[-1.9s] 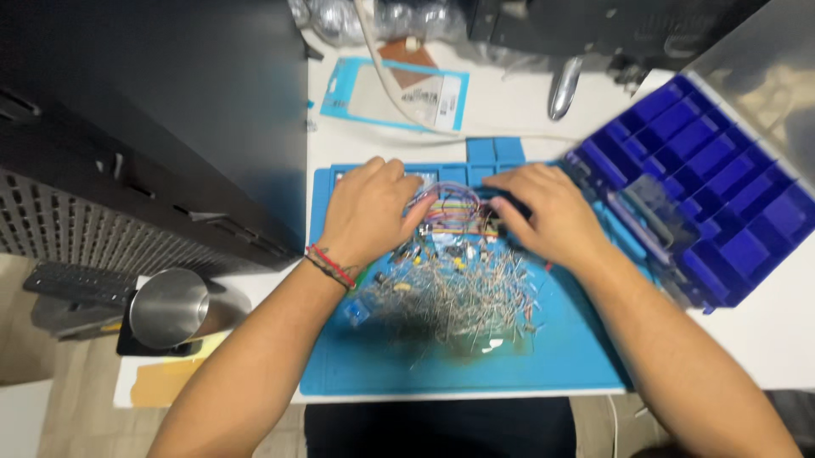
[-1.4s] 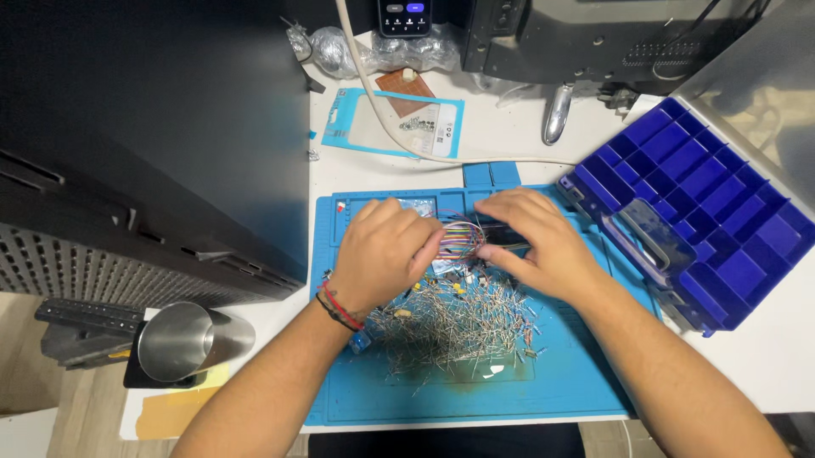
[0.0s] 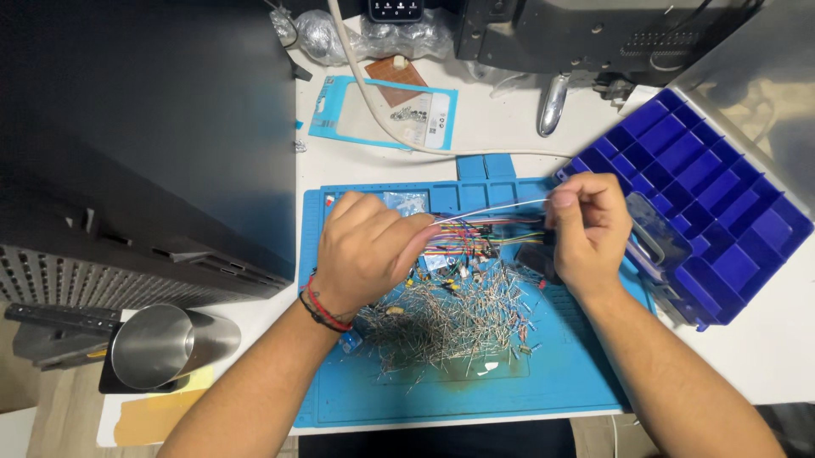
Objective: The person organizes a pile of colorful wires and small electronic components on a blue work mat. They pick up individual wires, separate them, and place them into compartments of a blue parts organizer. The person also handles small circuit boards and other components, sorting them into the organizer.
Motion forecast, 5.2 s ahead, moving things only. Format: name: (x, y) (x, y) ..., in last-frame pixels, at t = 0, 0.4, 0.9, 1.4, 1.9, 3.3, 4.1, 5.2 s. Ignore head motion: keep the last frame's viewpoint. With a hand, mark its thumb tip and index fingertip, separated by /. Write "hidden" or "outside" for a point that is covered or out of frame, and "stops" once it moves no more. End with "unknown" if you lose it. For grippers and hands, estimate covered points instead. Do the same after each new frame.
white jumper wire: (499, 207) (573, 182) (545, 202) (511, 225) (425, 220) hidden hidden (478, 258)
blue jumper wire: hidden (498, 204) (491, 193) (484, 182) stops
left hand: (435, 228)/(432, 222) (440, 235)/(446, 225) (429, 229)/(429, 259) (467, 267)/(465, 287) (411, 221)/(429, 204) (425, 280)/(410, 287) (429, 241)/(430, 246) (478, 256)/(498, 247)
right hand: (563, 187)/(561, 191) (614, 180)/(606, 183) (550, 189)/(548, 192) (543, 201)/(545, 195) (467, 254)/(466, 255) (412, 69)/(409, 9) (425, 134)/(421, 121) (489, 255)/(482, 250)

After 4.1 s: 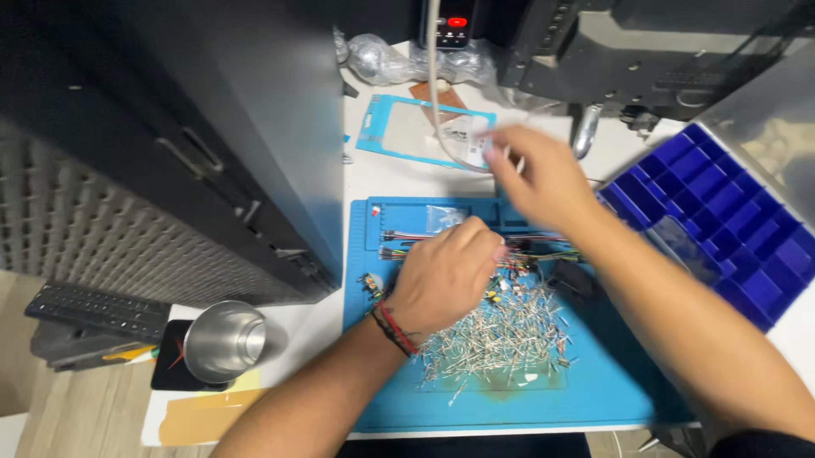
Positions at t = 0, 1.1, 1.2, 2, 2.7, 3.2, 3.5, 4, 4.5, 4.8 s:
white jumper wire: hidden (553, 268) (552, 266) (549, 266) (545, 267) (549, 266) (546, 265) (606, 223) (675, 183) (672, 187)
left hand: (494, 251)/(491, 256) (538, 266)/(557, 259) (535, 270)/(551, 262) (527, 264)/(543, 261) (528, 262)/(538, 261) (533, 270)/(551, 261) (523, 265)/(538, 260) (543, 282)/(550, 256) (543, 277)/(543, 263) (517, 255)/(519, 245)
right hand: (486, 152)/(481, 140) (546, 267)/(539, 262) (545, 269)/(542, 266) (542, 262)/(532, 259) (532, 282)/(536, 256) (530, 283)/(541, 276) (534, 272)/(537, 273) (602, 220)/(602, 221) (677, 177)/(663, 176) (694, 196)/(676, 175)

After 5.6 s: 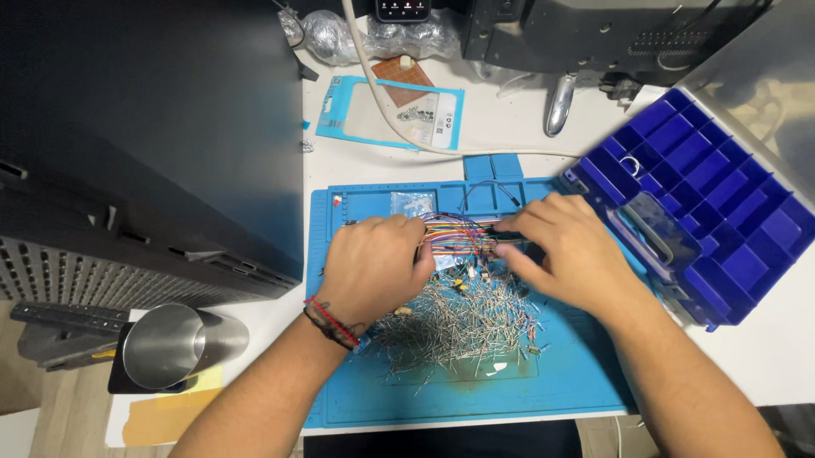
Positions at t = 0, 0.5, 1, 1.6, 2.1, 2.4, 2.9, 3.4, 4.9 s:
gray jumper wire: hidden hidden (502, 245) (481, 231) (466, 252) (528, 262) (463, 238) (492, 256) (489, 257)
left hand: (426, 247)/(410, 252) (479, 280)/(461, 240) (471, 260)/(474, 275) (445, 245)/(464, 235) (442, 219)/(450, 201) (478, 272)/(510, 265) (467, 242)/(477, 223) (476, 261)/(509, 254) (478, 255)/(490, 255)
right hand: (496, 248)/(498, 228) (500, 255)/(498, 252) (517, 229)/(510, 226) (499, 225)/(495, 224) (496, 289)/(495, 289) (549, 240)/(547, 250) (480, 262)/(475, 260) (500, 254)/(491, 250) (499, 245)/(490, 248)

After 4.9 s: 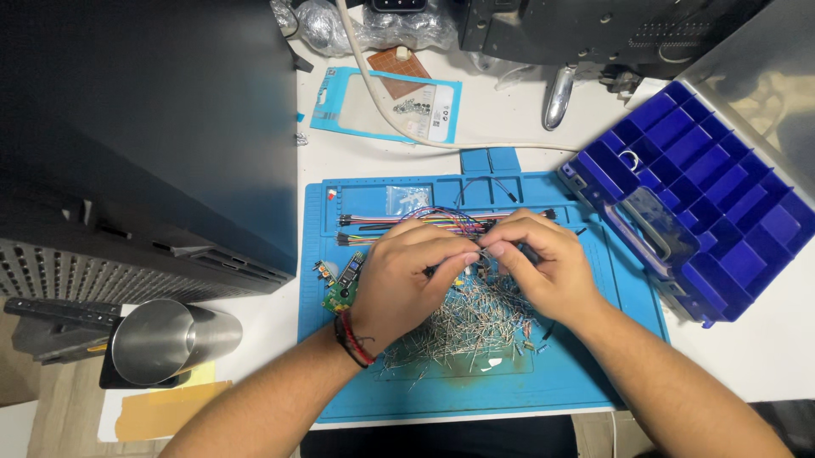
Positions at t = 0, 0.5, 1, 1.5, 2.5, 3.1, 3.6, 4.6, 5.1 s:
gray jumper wire: (483, 252) (484, 253) (481, 259) (480, 247) (480, 246) (638, 158) stops
dark green jumper wire: (550, 329) (550, 329) (550, 329) (550, 329) (550, 329) (550, 329) (550, 329) (551, 279) (503, 191)
left hand: (471, 251)/(483, 250) (467, 252)/(477, 250) (470, 253)/(480, 250) (466, 249)/(479, 242) (465, 255)/(484, 245) (484, 266)/(485, 251) (481, 265)/(482, 253) (486, 383)/(483, 371) unknown
right hand: (493, 240)/(485, 243) (494, 253)/(490, 244) (480, 273)/(482, 251) (489, 243)/(486, 242) (488, 247)/(484, 246) (653, 149)/(655, 140) (670, 173)/(635, 152) (560, 265)/(560, 242) (596, 192)/(584, 195)

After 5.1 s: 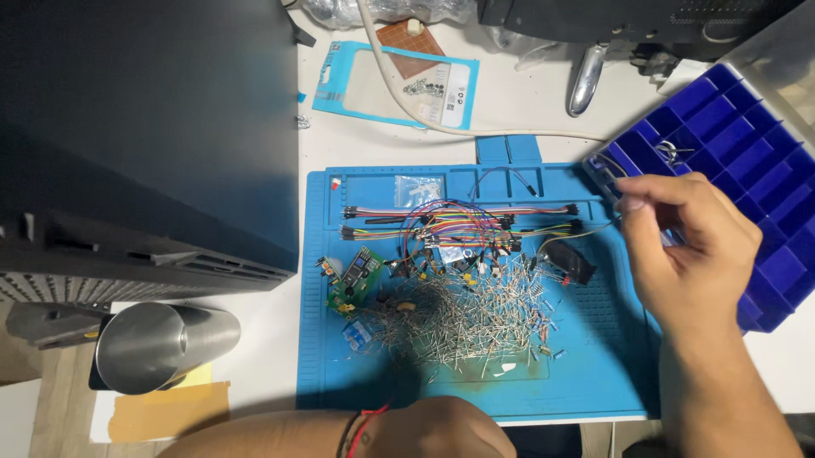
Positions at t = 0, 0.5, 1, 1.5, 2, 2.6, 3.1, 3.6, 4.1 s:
dark green jumper wire: (609, 225) (599, 212) (575, 229) (580, 262) (561, 262) (452, 236) (531, 263) (512, 279) (532, 271)
right hand: (637, 187)/(624, 190) (609, 190)/(593, 185) (562, 221)/(564, 216) (563, 206)/(565, 204) (547, 206)/(544, 204) (485, 274)/(478, 274) (542, 286)/(538, 282) (506, 252)/(498, 253) (521, 255)/(516, 256)

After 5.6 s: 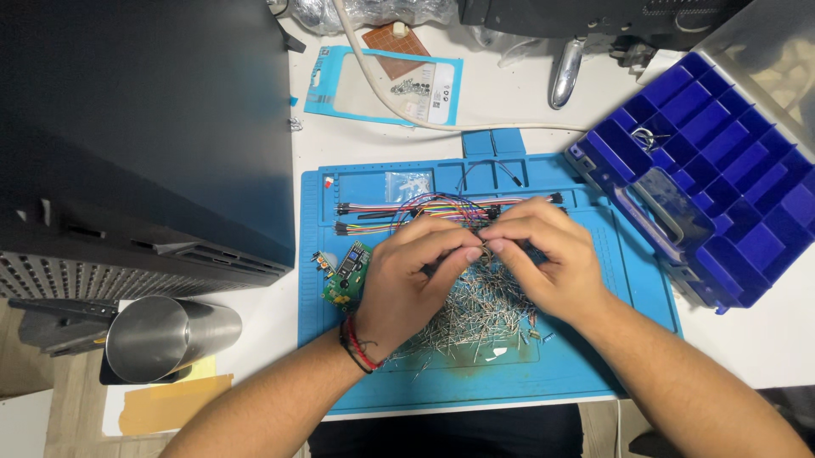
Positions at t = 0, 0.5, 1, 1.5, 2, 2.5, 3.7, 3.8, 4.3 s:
dark green jumper wire: (484, 244) (484, 243) (482, 240) (484, 240) (484, 250) (489, 248) (646, 133) (640, 131) (644, 137)
left hand: (472, 242)/(482, 239) (472, 246)/(475, 241) (467, 243)/(474, 231) (470, 246)/(479, 232) (467, 245)/(477, 236) (479, 250)/(489, 235) (478, 259)/(483, 247) (475, 257)/(481, 247) (398, 202)/(394, 182)
right hand: (493, 235)/(484, 235) (492, 241)/(491, 227) (492, 250)/(489, 236) (487, 248)/(485, 242) (487, 251)/(490, 247) (502, 240)/(496, 242) (685, 144)/(653, 123) (677, 156)/(643, 133) (658, 153)/(634, 129)

